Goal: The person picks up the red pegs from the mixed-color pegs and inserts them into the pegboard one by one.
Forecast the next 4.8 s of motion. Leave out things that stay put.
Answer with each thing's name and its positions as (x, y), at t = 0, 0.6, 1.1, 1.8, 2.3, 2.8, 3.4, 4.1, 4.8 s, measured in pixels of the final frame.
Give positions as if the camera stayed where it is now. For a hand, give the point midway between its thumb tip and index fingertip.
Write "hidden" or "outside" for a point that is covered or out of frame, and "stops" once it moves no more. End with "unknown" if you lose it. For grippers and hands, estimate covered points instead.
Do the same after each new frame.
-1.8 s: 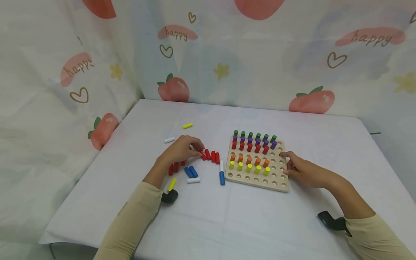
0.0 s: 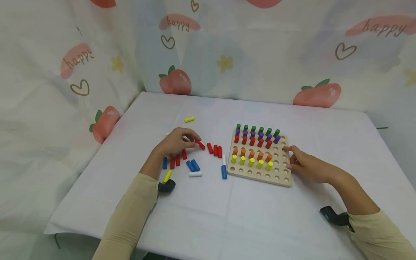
red peg: (200, 144) (202, 146) (202, 144) (207, 135) (218, 133) (232, 133) (245, 135) (256, 137) (271, 139)
left hand: (206, 143) (211, 146) (212, 145) (217, 135) (228, 134) (241, 134) (253, 137) (265, 138) (279, 141)

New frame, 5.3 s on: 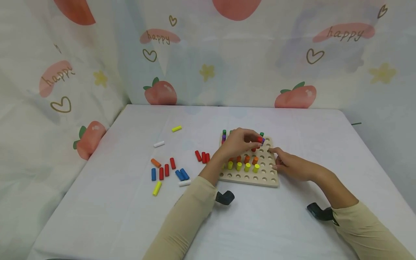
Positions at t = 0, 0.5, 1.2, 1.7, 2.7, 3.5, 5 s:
left hand: (268, 142) (271, 143) (271, 144) (271, 147) (271, 147) (271, 148) (237, 134)

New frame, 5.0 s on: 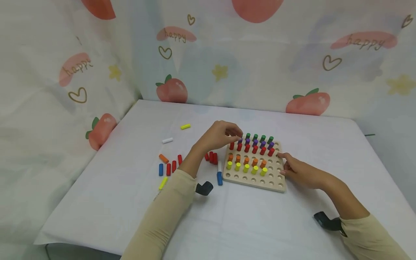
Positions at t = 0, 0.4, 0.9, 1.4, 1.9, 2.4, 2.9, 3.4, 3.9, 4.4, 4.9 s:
red peg: (207, 157) (207, 157) (207, 157) (206, 157) (203, 156) (202, 152) (203, 152) (204, 150) (207, 146) (215, 146) (224, 147)
left hand: (248, 136) (232, 137) (221, 141) (216, 151) (211, 153) (212, 147) (213, 153) (214, 150) (216, 147) (225, 146) (233, 148)

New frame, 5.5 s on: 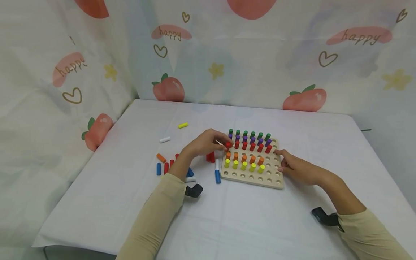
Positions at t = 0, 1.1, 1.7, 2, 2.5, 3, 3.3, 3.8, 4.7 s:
left hand: (237, 146) (239, 148) (238, 148) (238, 148) (235, 145) (226, 146) (221, 146) (217, 150) (211, 153)

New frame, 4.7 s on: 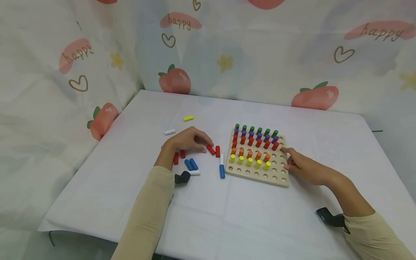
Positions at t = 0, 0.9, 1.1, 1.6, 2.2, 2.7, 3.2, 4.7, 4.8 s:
red peg: (211, 149) (208, 143) (206, 140) (206, 140) (208, 137) (212, 126) (221, 126) (245, 136) (245, 138)
left hand: (216, 148) (217, 140) (216, 139) (216, 141) (217, 139) (222, 127) (231, 127) (252, 138) (253, 139)

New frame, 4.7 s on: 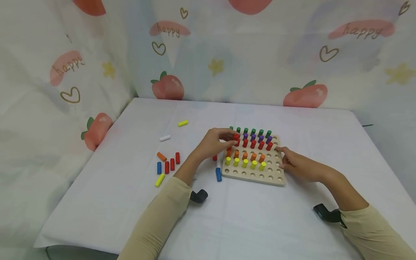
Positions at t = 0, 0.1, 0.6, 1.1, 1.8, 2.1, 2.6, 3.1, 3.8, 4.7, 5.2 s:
red peg: (237, 138) (237, 139) (238, 144) (238, 146) stops
left hand: (245, 139) (246, 140) (248, 145) stops

